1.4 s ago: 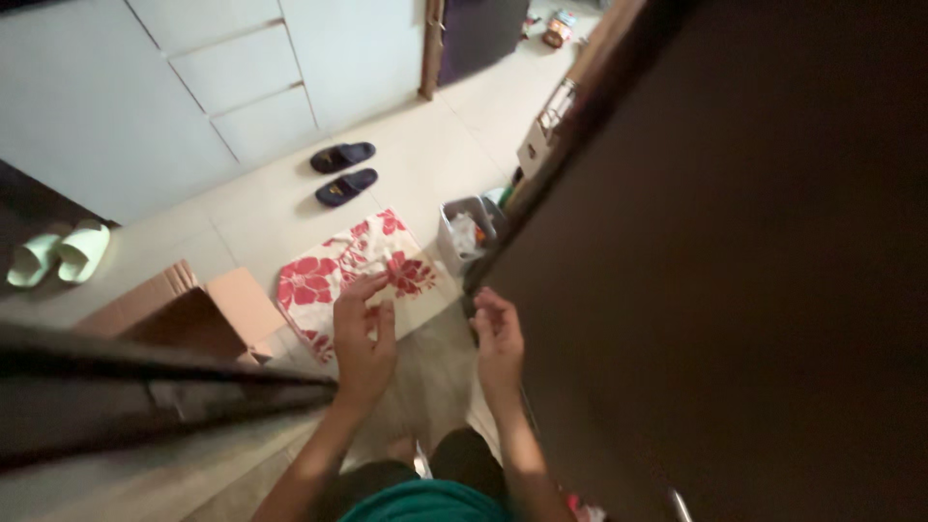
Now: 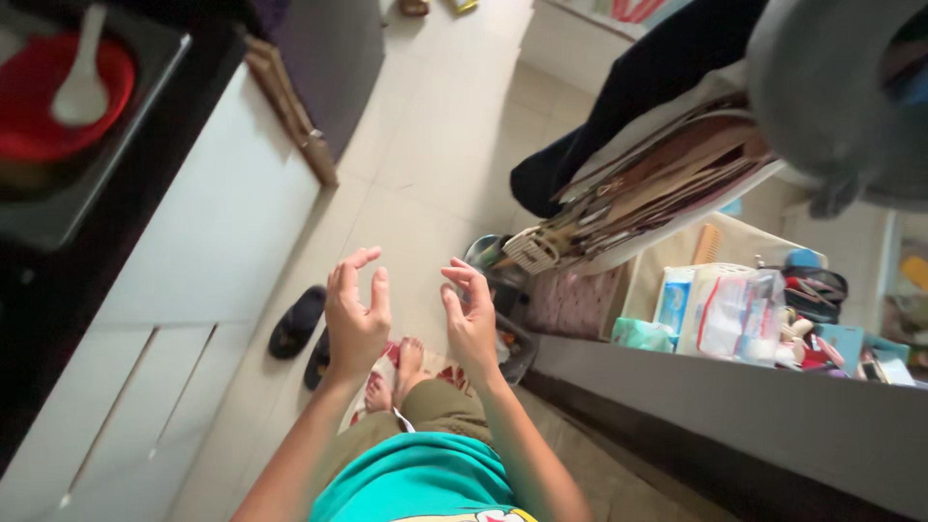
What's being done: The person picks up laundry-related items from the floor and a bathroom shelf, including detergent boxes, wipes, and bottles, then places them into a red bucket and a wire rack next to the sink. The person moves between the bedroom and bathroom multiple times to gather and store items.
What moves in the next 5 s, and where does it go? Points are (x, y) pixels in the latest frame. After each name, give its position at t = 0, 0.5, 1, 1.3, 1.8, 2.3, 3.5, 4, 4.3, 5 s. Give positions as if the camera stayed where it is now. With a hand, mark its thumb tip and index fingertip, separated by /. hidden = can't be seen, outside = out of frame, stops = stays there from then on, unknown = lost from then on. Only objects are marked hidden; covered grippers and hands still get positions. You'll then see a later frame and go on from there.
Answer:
green bottle with yellow label: hidden hidden hidden (681, 249) (681, 249) (681, 249) (681, 249) (681, 232) (688, 185) (657, 78)
left hand: (377, 269)/(372, 252) (423, 107)/(422, 90) outside outside outside outside (707, 191)/(717, 194) (696, 179)/(706, 183) (693, 159)/(693, 164) (657, 60)/(664, 80)
right hand: (444, 286)/(443, 271) (476, 126)/(479, 111) outside outside outside (725, 40)/(731, 51) (690, 230)/(716, 248) (690, 218)/(702, 230) (700, 168)/(706, 182) (671, 49)/(680, 68)

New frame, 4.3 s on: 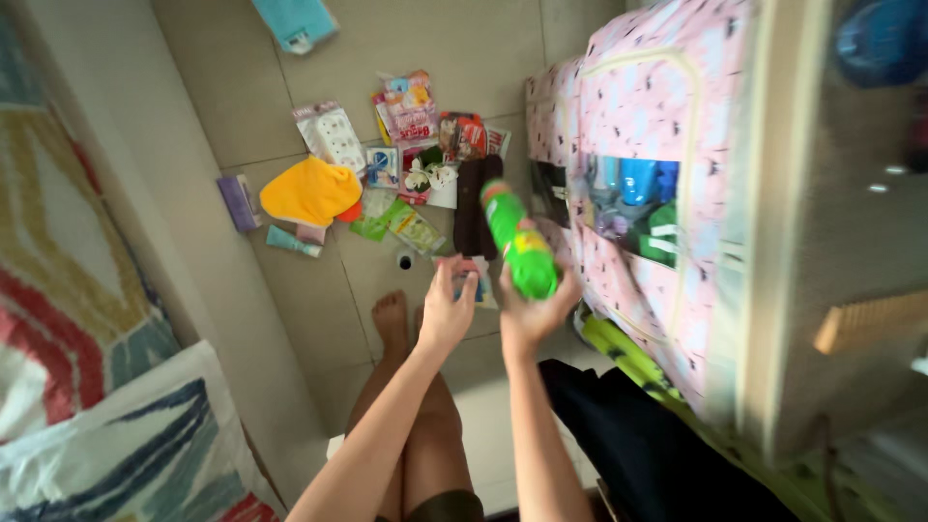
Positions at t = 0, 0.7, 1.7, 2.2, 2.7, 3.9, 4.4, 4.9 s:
green bottle with yellow label: (519, 241) outside outside outside (648, 425) hidden (646, 346) (646, 346)
left hand: (475, 274)/(461, 252) outside outside outside (645, 436)/(628, 414) (654, 332)/(643, 316) (646, 385)/(625, 362) outside
right hand: (507, 268)/(559, 260) outside outside outside (650, 471)/(679, 454) (668, 390)/(682, 379) (641, 469)/(651, 453) outside

